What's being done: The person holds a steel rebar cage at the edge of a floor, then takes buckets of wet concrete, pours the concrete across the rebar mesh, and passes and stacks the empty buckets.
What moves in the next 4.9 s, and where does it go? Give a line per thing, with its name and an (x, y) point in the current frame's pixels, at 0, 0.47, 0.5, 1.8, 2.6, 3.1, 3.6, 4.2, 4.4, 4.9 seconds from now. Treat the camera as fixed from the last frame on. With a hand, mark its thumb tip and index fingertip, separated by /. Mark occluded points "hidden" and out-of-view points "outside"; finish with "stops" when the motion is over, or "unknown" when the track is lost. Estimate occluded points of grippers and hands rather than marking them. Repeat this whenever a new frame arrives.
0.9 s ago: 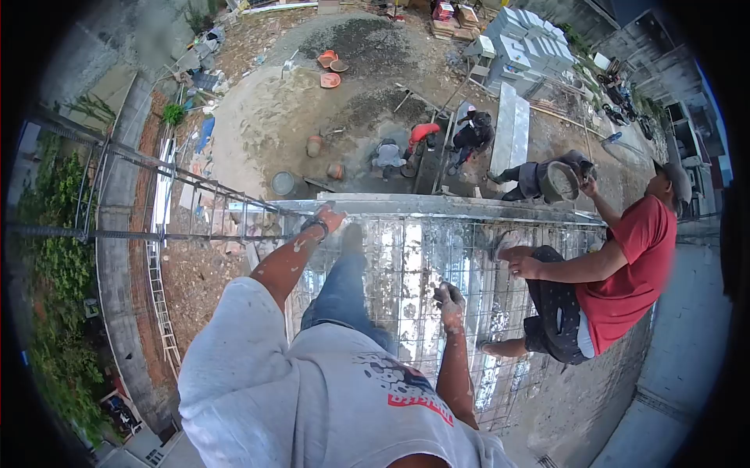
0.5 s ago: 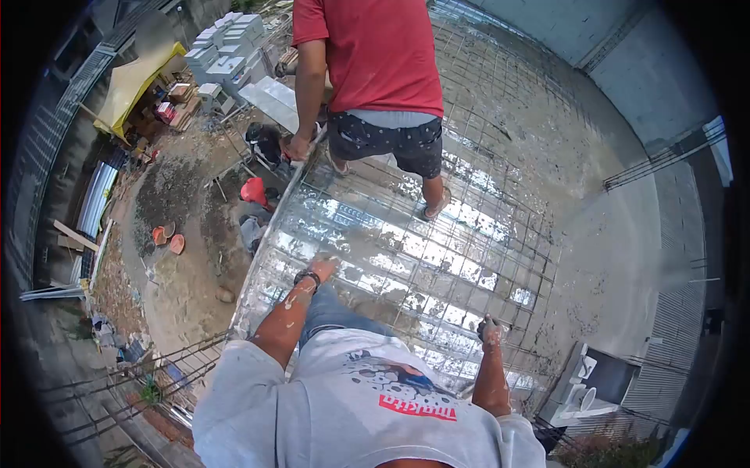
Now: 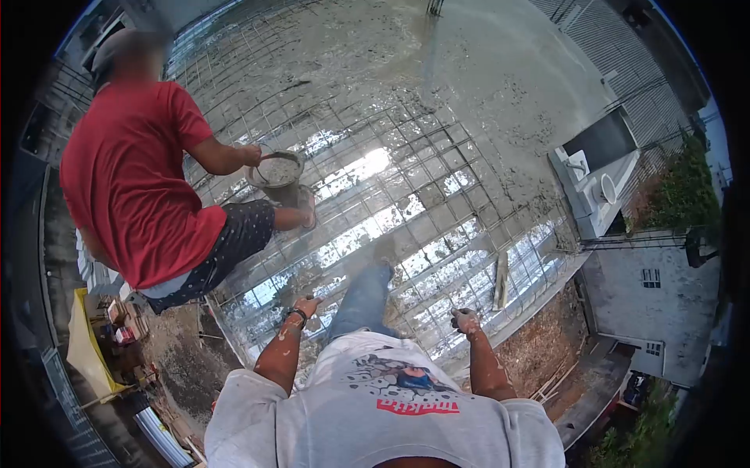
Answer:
cement-coated orange bucket: (278, 175) (278, 175) (278, 175) (376, 140) (425, 78) (471, 41) (468, 41) (476, 39) (463, 32) (397, 71)
left hand: (320, 297)/(314, 301) (394, 166)/(384, 169) (396, 163)/(386, 167) (377, 143)/(366, 148) (421, 81)/(415, 86) (465, 32)/(463, 32) (447, 59)/(445, 66) (469, 33)/(463, 34) (454, 31)/(451, 35) (400, 78)/(402, 88)
right hand: (454, 309)/(454, 312) (500, 216)/(498, 224) (501, 209)/(499, 216) (384, 129)/(383, 132) (442, 63)/(439, 65) (472, 50)/(474, 53) (475, 44)/(478, 49) (489, 51)/(486, 55) (480, 37)/(479, 44) (414, 60)/(410, 61)

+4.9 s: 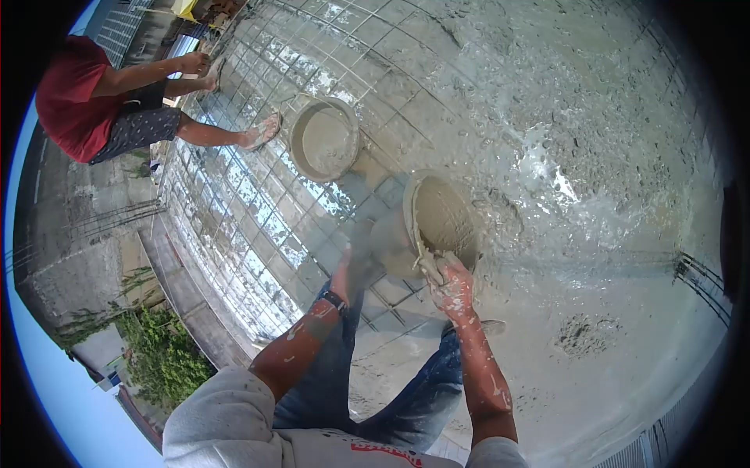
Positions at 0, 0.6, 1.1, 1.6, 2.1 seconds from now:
cement-coated orange bucket: (427, 226) (300, 256) (283, 242) (330, 257) (330, 257)
cement-coated orange bucket: (325, 139) (325, 139) (330, 160) (497, 311) (564, 414)
left hand: (350, 245)/(363, 243) (277, 263)/(272, 264) (304, 236)/(308, 236) (482, 274)/(486, 279) (568, 412)/(563, 391)
right hand: (427, 277)/(431, 265) (280, 119)/(290, 102) (285, 190)/(292, 190) (540, 391)/(532, 399) (583, 444)/(575, 445)

